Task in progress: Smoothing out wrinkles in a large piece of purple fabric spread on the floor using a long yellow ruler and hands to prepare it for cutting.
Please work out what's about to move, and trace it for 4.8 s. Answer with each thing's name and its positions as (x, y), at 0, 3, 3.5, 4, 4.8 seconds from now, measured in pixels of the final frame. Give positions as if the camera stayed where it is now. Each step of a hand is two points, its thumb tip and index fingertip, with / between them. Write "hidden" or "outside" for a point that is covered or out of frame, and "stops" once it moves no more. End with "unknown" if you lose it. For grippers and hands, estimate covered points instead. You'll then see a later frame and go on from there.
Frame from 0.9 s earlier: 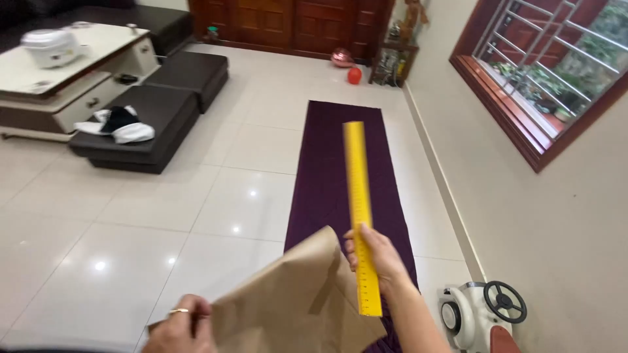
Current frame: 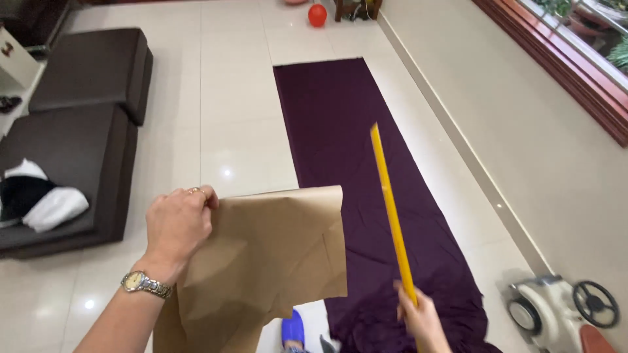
long yellow ruler: (394, 218) hidden hidden (312, 111) (308, 84)
brown paper pattern pieces: (250, 275) hidden hidden (242, 80) (242, 80)

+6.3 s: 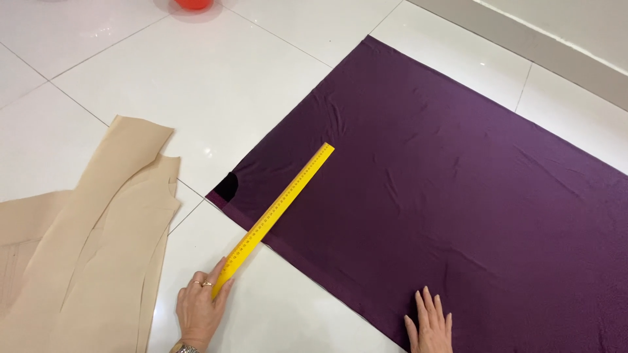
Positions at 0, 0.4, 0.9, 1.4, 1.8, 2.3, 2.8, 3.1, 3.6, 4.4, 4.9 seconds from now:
long yellow ruler: (270, 220) (249, 220) (191, 213) (317, 175) (309, 168) (275, 150) (263, 125) (375, 190) (475, 236) (374, 269) (381, 267)
left hand: (230, 281)/(219, 258) (207, 287)/(195, 269) (173, 288)/(155, 275) (280, 226)/(271, 208) (274, 217)/(266, 202) (251, 204)/(239, 193) (253, 206)/(242, 196) (355, 270)/(357, 268) outside (356, 269)/(347, 241) (356, 267)/(345, 238)
right hand: (405, 320)/(419, 295) (401, 321)/(414, 299) (397, 321)/(412, 298) (396, 313)/(404, 301) (390, 319)/(406, 301) (391, 319)/(405, 301) (394, 310)/(406, 291) (384, 294)/(386, 274) (470, 338)/(458, 334) (401, 351)/(413, 327) outside/(418, 330)

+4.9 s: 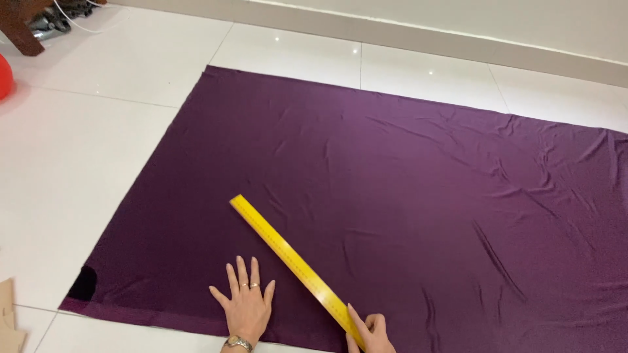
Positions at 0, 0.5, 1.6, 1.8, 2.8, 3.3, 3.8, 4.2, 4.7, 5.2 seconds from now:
long yellow ruler: (300, 270) (307, 262) (372, 220) (333, 199) (454, 218) (400, 247) (403, 270) (370, 283) (434, 292) (537, 307)
left hand: (271, 284)/(250, 262) (275, 282)/(256, 258) (276, 282)/(258, 259) (277, 283)/(259, 259) (280, 279)/(263, 256) (281, 279)/(262, 258) (288, 278)/(273, 257) (344, 294)/(336, 268) (343, 297)/(335, 271) (336, 299)/(329, 272)
right hand: (352, 336)/(351, 309) (357, 328)/(352, 305) (380, 297)/(395, 276) (350, 274)/(360, 249) (453, 284)/(469, 273) (423, 339)/(435, 318) outside/(433, 352) outside outside outside

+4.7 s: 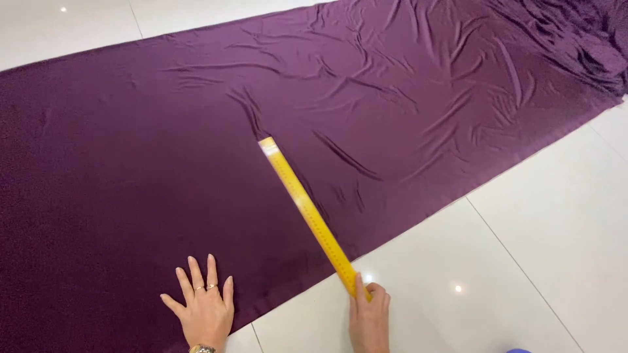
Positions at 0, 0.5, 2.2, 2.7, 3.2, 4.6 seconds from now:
long yellow ruler: (314, 220) (392, 186) (482, 249) (531, 148) (450, 131) (478, 176)
right hand: (349, 301)/(358, 277) (413, 259)/(425, 244) (499, 338)/(510, 324) outside/(625, 242) (520, 234)/(530, 206) (486, 244)/(501, 232)

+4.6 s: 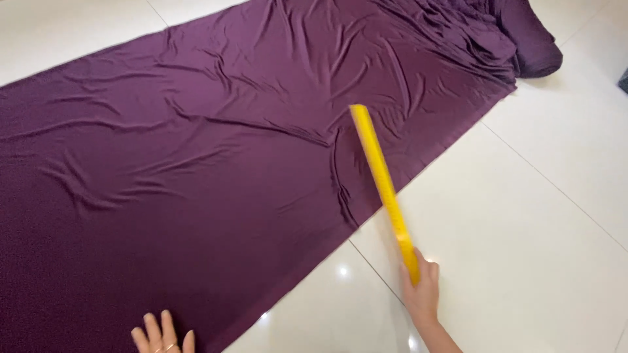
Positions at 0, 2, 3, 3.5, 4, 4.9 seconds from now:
long yellow ruler: (386, 194) (383, 240) (388, 237) (379, 198) outside (174, 234)
left hand: (189, 334)/(165, 314) (219, 316)/(204, 295) (213, 317)/(199, 292) (216, 326)/(194, 304) (196, 270)/(162, 256) (193, 327)/(157, 321)
right hand: (403, 269)/(416, 251) (416, 321)/(423, 301) (416, 325)/(424, 303) (396, 280)/(410, 259) (267, 94)/(235, 15) (261, 235)/(245, 217)

